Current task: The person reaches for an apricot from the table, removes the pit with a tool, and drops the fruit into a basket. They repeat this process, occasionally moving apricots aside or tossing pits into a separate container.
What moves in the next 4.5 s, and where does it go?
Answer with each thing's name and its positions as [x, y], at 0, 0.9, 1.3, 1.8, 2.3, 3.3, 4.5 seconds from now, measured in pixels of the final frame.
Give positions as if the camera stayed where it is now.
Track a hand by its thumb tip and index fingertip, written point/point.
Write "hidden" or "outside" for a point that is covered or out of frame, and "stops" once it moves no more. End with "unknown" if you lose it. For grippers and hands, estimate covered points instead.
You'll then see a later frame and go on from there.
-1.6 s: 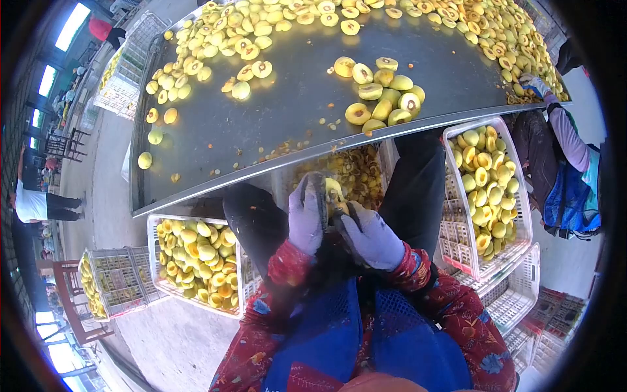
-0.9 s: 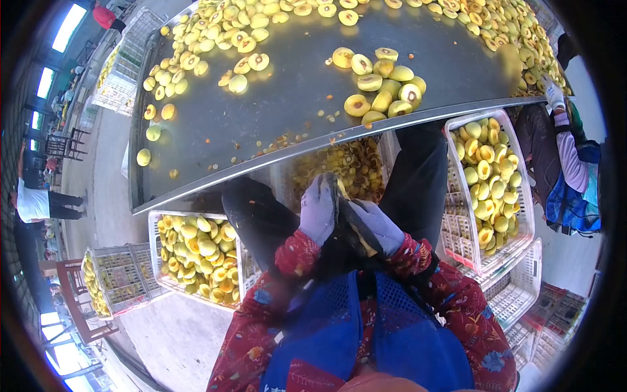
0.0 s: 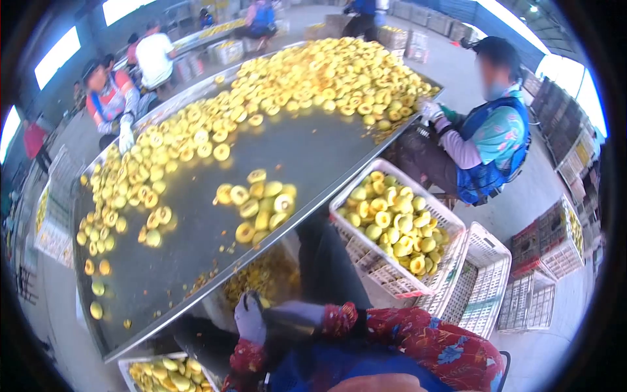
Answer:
wooden-handled pitting tool: [282, 315] [284, 316] [276, 306] [284, 317] [291, 309] [285, 294] [257, 284]
yellow apricot half: [264, 302] [263, 304] [210, 329] hidden hidden hidden hidden
yellow apricot half: [239, 195] [239, 195] [239, 195] [239, 195] [239, 195] [229, 217] [240, 273]
left hand: [250, 296]/[253, 294] [244, 295]/[257, 295] [188, 325]/[190, 321] [250, 314]/[251, 303] [262, 300]/[261, 296] [234, 216]/[223, 209] [221, 275]/[227, 268]
right hand: [274, 318]/[264, 323] [286, 326]/[272, 316] [269, 302]/[256, 304] [268, 306]/[270, 320] [278, 298]/[274, 311] [279, 285]/[280, 297] [261, 301]/[254, 283]

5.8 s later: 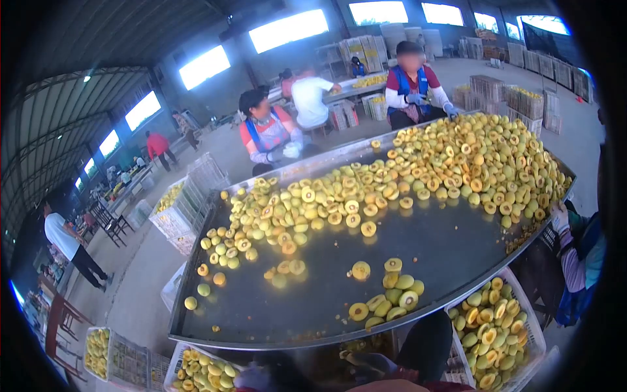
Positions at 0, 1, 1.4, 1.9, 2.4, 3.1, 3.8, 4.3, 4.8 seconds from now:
wooden-handled pitting tool: [359, 362] [358, 374] [361, 377] [359, 353] [346, 360] [340, 366] [352, 366] [363, 364] [350, 343]
yellow apricot half: [359, 312] hidden hidden [327, 322] [329, 341] [333, 356] hidden hidden hidden
yellow apricot half: [376, 302] [375, 289] [375, 289] [374, 282] stops
yellow-green apricot half: [279, 280] [279, 280] [279, 280] [279, 280] [279, 280] [279, 280] [279, 280] [284, 277] [324, 327]
left hand: [272, 365]/[262, 361] [371, 314]/[375, 297] [376, 309]/[368, 297] [324, 318]/[329, 311] [326, 342]/[328, 330] [316, 345]/[329, 345] [248, 351]/[234, 345] [291, 283]/[281, 272] [313, 324]/[320, 317]
right hand: [351, 355]/[347, 358] [354, 370]/[349, 372] [359, 371]/[356, 376] [356, 367]/[358, 350] [344, 347]/[336, 359] [334, 371]/[342, 361] [349, 352]/[340, 364] [360, 349]/[355, 361] [347, 350]/[351, 339]

